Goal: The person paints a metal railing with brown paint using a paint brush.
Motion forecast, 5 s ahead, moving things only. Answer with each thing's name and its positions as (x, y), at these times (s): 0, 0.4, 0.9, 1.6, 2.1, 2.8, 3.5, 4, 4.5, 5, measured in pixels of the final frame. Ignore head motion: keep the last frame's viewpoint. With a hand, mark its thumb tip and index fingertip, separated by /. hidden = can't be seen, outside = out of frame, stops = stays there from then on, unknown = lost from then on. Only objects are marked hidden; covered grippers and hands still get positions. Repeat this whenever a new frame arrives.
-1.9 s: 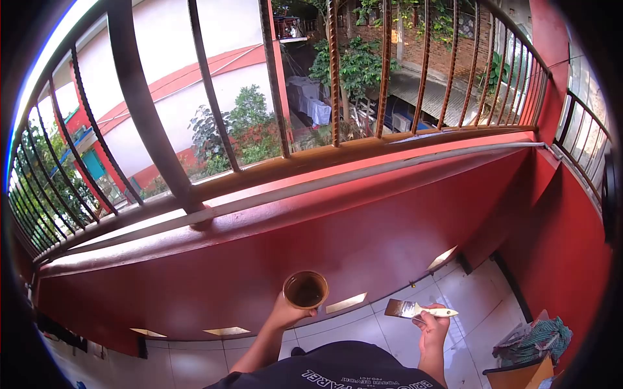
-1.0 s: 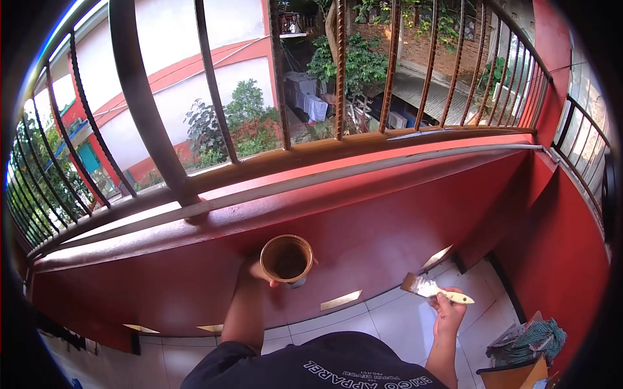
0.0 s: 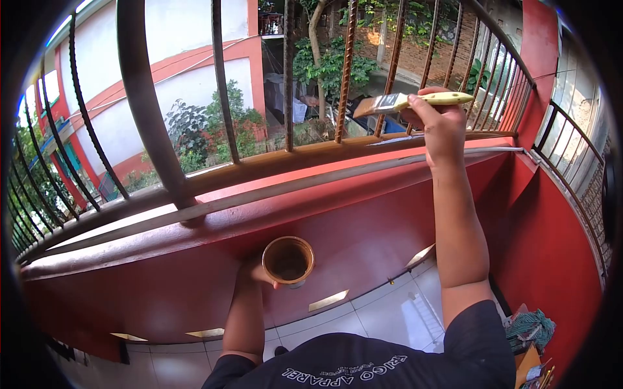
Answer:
plastic cup of brown paint: (288, 261) (287, 261) (286, 260) (333, 261) (425, 293) (395, 299) (372, 309) (373, 307) (375, 314) (376, 312)
paint brush with cream handle: (409, 101) (428, 31) outside (467, 299) (480, 307) (455, 307) (435, 301) (414, 306) (394, 305) (406, 304)
left hand: (262, 290)/(302, 256) (262, 290)/(304, 256) (261, 290)/(301, 257) (344, 292)/(338, 247) (429, 313)/(426, 271) (399, 318)/(394, 280) (376, 327)/(375, 289) (377, 321)/(370, 289) (377, 324)/(372, 296) (373, 323)/(371, 295)
right hand: (412, 95)/(417, 90) (432, 30)/(436, 29) outside (472, 300)/(476, 298) (486, 310)/(490, 307) (463, 313)/(468, 307) (446, 306)/(450, 297) (420, 313)/(429, 300) (390, 308)/(395, 301) (407, 306)/(412, 299)

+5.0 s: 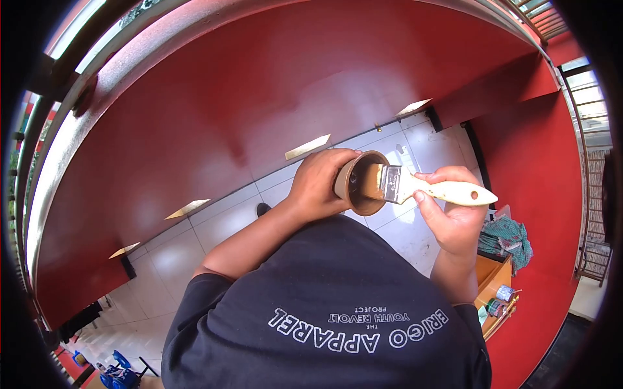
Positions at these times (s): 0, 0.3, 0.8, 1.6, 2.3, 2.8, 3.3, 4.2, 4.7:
plastic cup of brown paint: (365, 183) (366, 177) (366, 170) (380, 168) (425, 165) (420, 176) (397, 176) (343, 183) (349, 171)
paint brush with cream handle: (417, 187) (432, 187) (455, 183) (448, 187) (487, 189) (486, 230) (489, 214) (365, 256) (369, 220)
left hand: (359, 198)/(359, 155) (357, 191)/(360, 150) (362, 187)/(357, 142) (381, 192)/(370, 141) (429, 204)/(417, 145) (418, 221)/(423, 154) (393, 206)/(389, 144) (332, 198)/(325, 152) (338, 184)/(331, 139)
right hand: (419, 191)/(429, 180) (436, 193)/(446, 184) (464, 190)/(479, 179) (461, 196)/(465, 186) (493, 204)/(503, 200) (494, 246)/(498, 253) (493, 230)/(508, 232) (382, 279)/(372, 276) (387, 233)/(376, 230)

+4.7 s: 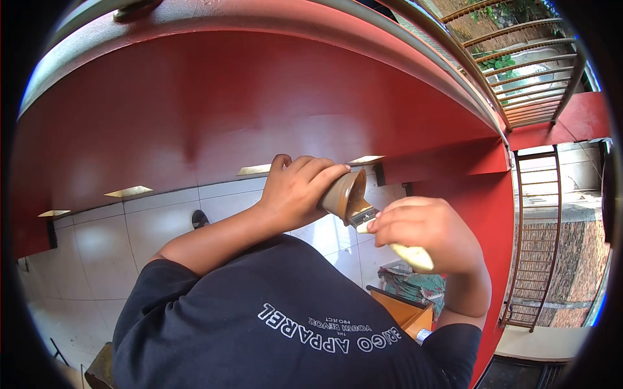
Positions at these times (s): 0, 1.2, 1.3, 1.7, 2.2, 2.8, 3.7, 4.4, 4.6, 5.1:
plastic cup of brown paint: (347, 196) (354, 165) (341, 159) (255, 132) (218, 97) (221, 96) stops
paint brush with cream handle: (382, 231) (410, 182) (409, 182) (412, 166) (467, 50) hidden outside hidden outside outside
left hand: (328, 206)/(346, 167) (344, 186)/(348, 135) (342, 189)/(337, 127) (234, 207)/(283, 105) (176, 162)/(248, 80) (180, 162)/(249, 80) (181, 165)/(254, 77) (183, 166)/(254, 78) (182, 166)/(251, 77) (185, 162)/(253, 73)
right hand: (391, 243)/(389, 238) (424, 189)/(427, 180) (422, 191)/(425, 183) (428, 181)/(429, 177) (484, 75)/(488, 74) unknown

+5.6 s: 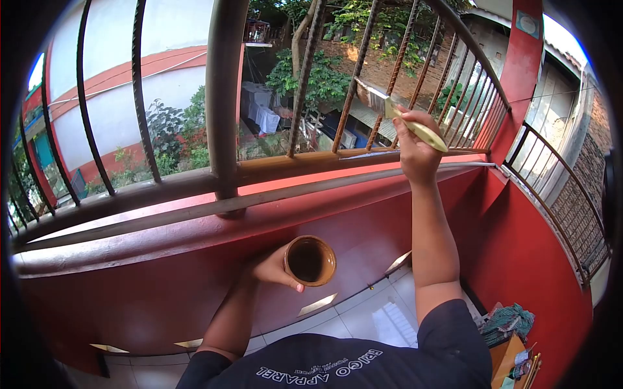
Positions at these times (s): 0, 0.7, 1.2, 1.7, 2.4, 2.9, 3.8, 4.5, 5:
paint brush with cream handle: (397, 112) (361, 154) (359, 160) (379, 149) (361, 157) (405, 87) (401, 119) (415, 101) (384, 97)
right hand: (399, 123)/(405, 120) (376, 156)/(371, 154) (374, 169)/(368, 163) (386, 154)/(391, 149) (371, 159)/(370, 156) (404, 101)/(404, 98) (407, 126)/(410, 124) (415, 106)/(422, 101) (389, 103)/(389, 97)

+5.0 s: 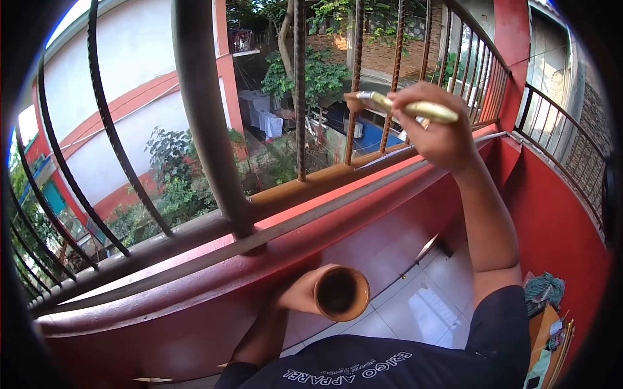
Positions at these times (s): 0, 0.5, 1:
paint brush with cream handle: (394, 104) (386, 137) (405, 108)
right hand: (401, 110)/(401, 103) (398, 134)/(393, 131) (414, 119)/(418, 113)

